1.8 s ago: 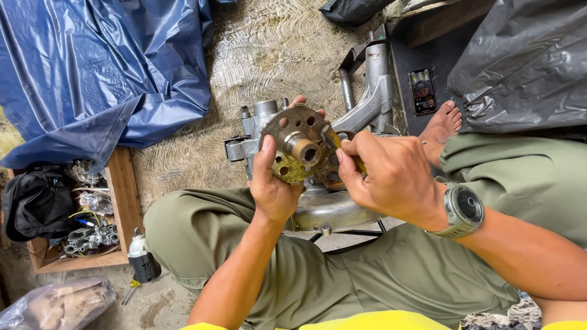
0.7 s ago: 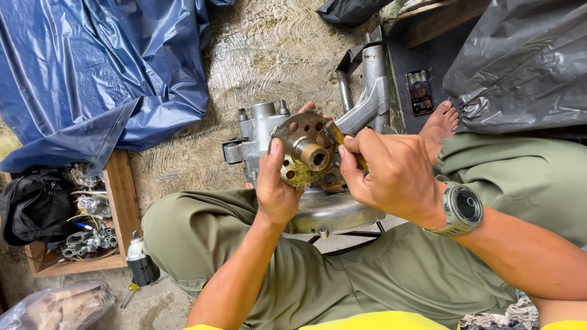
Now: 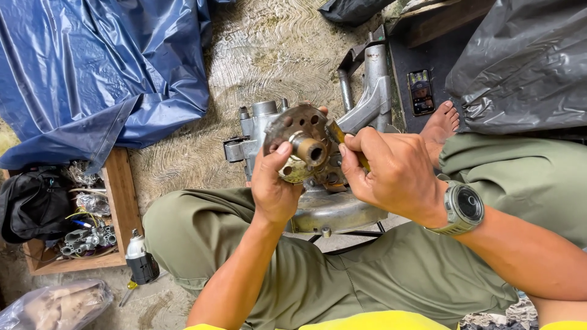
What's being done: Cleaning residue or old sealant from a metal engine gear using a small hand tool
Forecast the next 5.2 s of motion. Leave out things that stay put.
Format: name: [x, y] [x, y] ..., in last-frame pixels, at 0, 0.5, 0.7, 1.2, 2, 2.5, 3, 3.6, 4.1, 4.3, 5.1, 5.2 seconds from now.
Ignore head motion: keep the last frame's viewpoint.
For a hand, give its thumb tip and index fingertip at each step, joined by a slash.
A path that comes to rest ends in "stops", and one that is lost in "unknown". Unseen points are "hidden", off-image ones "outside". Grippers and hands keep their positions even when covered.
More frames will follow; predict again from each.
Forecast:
round perforated metal clutch plate with hub: [301, 144] [308, 146] [302, 144] [310, 147] [312, 148] [315, 141] [307, 135] [313, 137] [315, 139] [309, 136] [314, 140] [308, 136]
yellow utility knife: [358, 154] [362, 150] [360, 153] [365, 149] [365, 147] [368, 141] [367, 142] [373, 138] stops
left hand: [287, 149]/[304, 107] [292, 146]/[310, 114] [284, 147]/[301, 112] [292, 147]/[310, 119] [291, 143]/[305, 111] [300, 142]/[310, 112] [304, 149]/[309, 111] [341, 158]/[318, 115] [343, 158]/[322, 129] [336, 156]/[313, 120] [338, 162]/[320, 125] [335, 156]/[316, 123]
right hand: [350, 148]/[356, 147] [354, 144]/[360, 143] [351, 146]/[357, 145] [356, 139]/[362, 140] [352, 132]/[358, 138] [355, 129]/[361, 133] [354, 130]/[361, 136] [358, 125]/[365, 129] stops

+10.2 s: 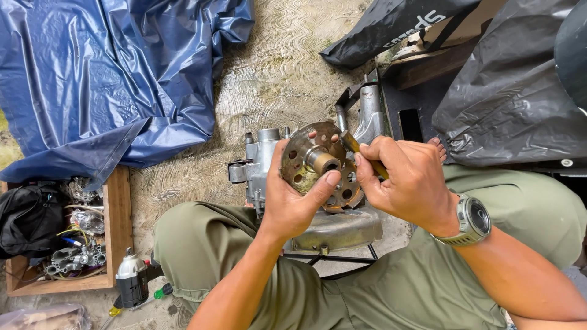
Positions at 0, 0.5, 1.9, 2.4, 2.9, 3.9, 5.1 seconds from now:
round perforated metal clutch plate with hub: [315, 158] [313, 154] [318, 158] [311, 154] [320, 160] [323, 162] [328, 167]
yellow utility knife: [372, 162] [369, 165] [367, 166] [367, 171] [373, 160] [381, 152] [383, 156]
left hand: [339, 177]/[317, 148] [336, 172]/[315, 144] [344, 180]/[317, 149] [335, 173]/[309, 143] [344, 180]/[320, 150] [344, 184]/[328, 145] [345, 187]/[331, 145]
right hand: [359, 151]/[367, 158] [356, 153]/[362, 159] [359, 156]/[364, 159] [356, 159]/[362, 163] [360, 147]/[366, 150] [367, 151]/[368, 140] [370, 156]/[376, 151]

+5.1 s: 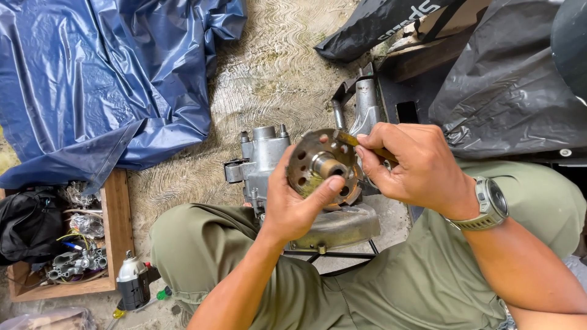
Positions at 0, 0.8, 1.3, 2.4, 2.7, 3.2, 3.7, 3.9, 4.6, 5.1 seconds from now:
round perforated metal clutch plate with hub: [322, 164] [327, 168] [326, 167] [334, 176] [336, 179] [339, 184] [339, 185] [340, 185] [344, 188] [339, 176]
yellow utility knife: [378, 150] [381, 153] [402, 118] [389, 143] [392, 142] [381, 150] [383, 148] [388, 145] [383, 135] [399, 133]
left hand: [340, 183]/[325, 141] [345, 187]/[334, 148] [330, 182]/[316, 148] [352, 194]/[329, 156] [354, 197]/[332, 159] [356, 202]/[340, 163] [356, 202]/[340, 167] [357, 204]/[340, 167] [352, 204]/[335, 167] [351, 189]/[341, 163]
right hand: [364, 151]/[370, 146] [367, 152]/[371, 146] [395, 129]/[404, 110] [362, 156]/[360, 151] [366, 159]/[365, 153] [357, 171]/[355, 166] [362, 171]/[357, 165] [366, 168]/[359, 163] [375, 150]/[372, 140] [374, 156]/[366, 147]

